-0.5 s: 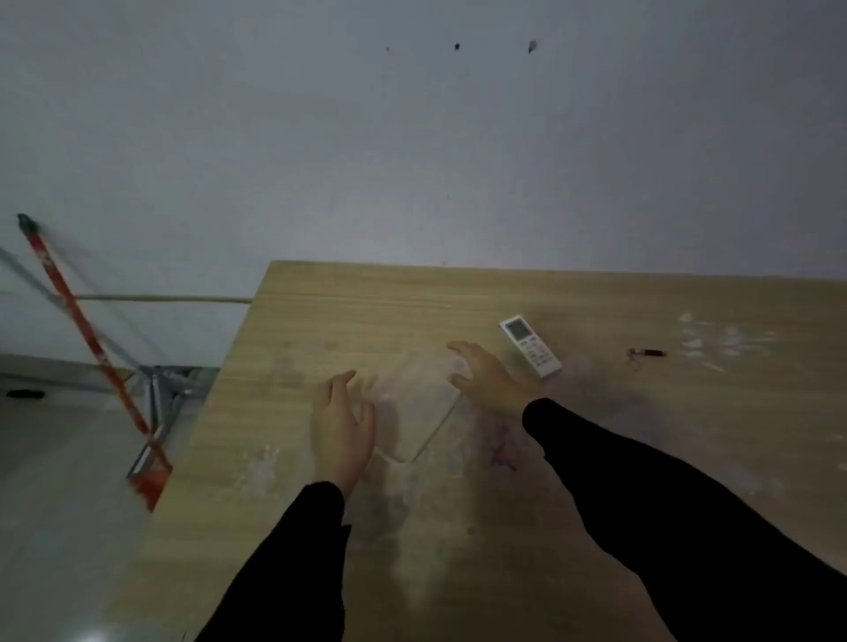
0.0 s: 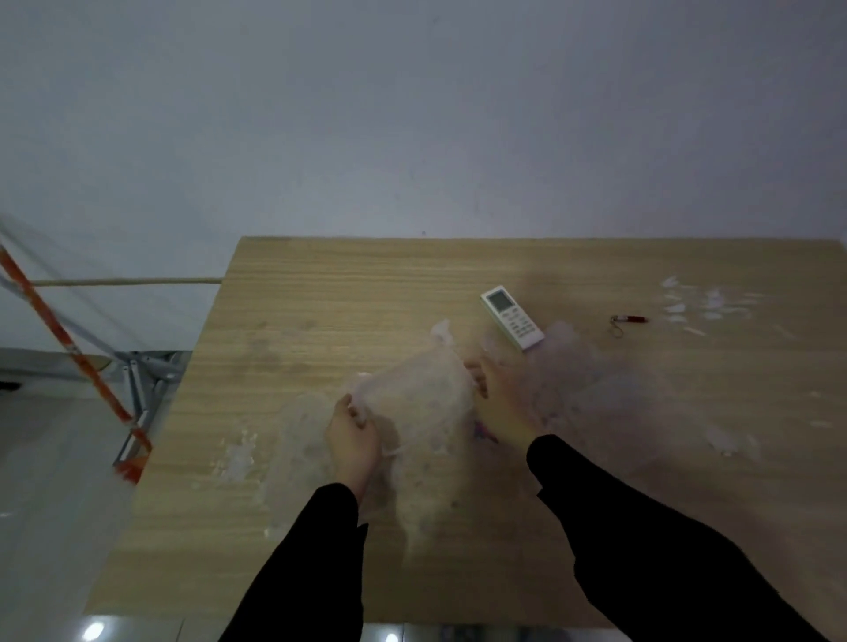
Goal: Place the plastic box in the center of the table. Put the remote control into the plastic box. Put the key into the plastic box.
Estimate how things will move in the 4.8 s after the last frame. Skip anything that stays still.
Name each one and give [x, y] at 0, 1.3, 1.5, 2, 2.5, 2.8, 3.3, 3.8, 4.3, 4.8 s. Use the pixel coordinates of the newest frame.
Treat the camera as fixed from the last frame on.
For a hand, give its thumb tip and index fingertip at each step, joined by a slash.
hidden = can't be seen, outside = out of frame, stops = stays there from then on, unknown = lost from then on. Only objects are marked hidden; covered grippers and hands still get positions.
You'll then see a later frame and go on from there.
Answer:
clear plastic box: [414, 401] [526, 420] [526, 420] [524, 420] [525, 423] [526, 423] [527, 426] [527, 426] [527, 426] [518, 422]
white remote control: [512, 318] [513, 315] [512, 327] [515, 437] stops
red key with ring: [629, 320] [629, 320] [629, 320] [629, 320] [622, 327] [626, 336] [550, 385] [537, 394] [519, 410] [529, 408]
left hand: [362, 416]/[351, 398] [473, 411]/[475, 410] [473, 411]/[474, 408] [473, 407]/[473, 407] [470, 410]/[473, 411] [452, 400]/[456, 385] [522, 391]/[532, 383] [510, 404]/[517, 400] [488, 413]/[488, 415] [471, 423]/[459, 394]
right hand: [469, 386]/[460, 368] [524, 341]/[538, 318] [530, 360]/[538, 336] [551, 447]/[537, 409] [628, 344]/[618, 326] [638, 342]/[630, 334] [563, 385]/[549, 375] [549, 397]/[535, 387] [538, 406]/[531, 407] [568, 412]/[558, 386]

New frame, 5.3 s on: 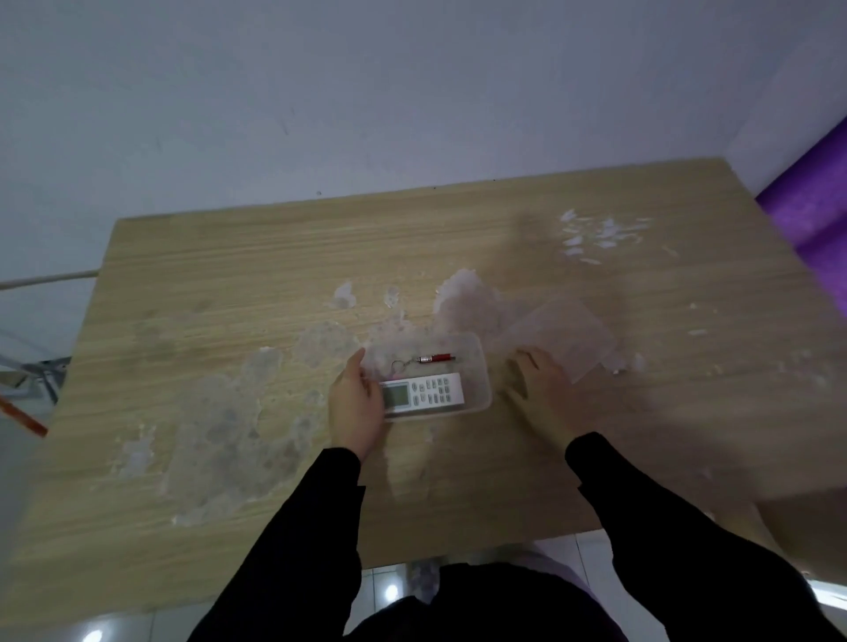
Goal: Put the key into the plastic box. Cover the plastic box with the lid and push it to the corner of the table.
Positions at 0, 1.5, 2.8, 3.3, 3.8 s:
clear plastic box: [427, 375] [426, 380] [426, 374] [453, 354] [581, 246]
white remote control: [422, 393] [422, 393] [422, 393] [445, 371] [564, 269]
red key with ring: [431, 359] [431, 359] [431, 359] [457, 338] [575, 237]
translucent plastic lid: [561, 340] [425, 375] [426, 360] [459, 342] [604, 222]
left hand: [371, 376]/[360, 348] [375, 386]/[355, 358] [415, 369]/[402, 330] [436, 396]/[442, 370] [554, 302]/[560, 281]
right hand: [510, 385]/[515, 363] [489, 382]/[481, 345] [423, 379]/[430, 331] [458, 370]/[464, 333] [599, 303]/[594, 286]

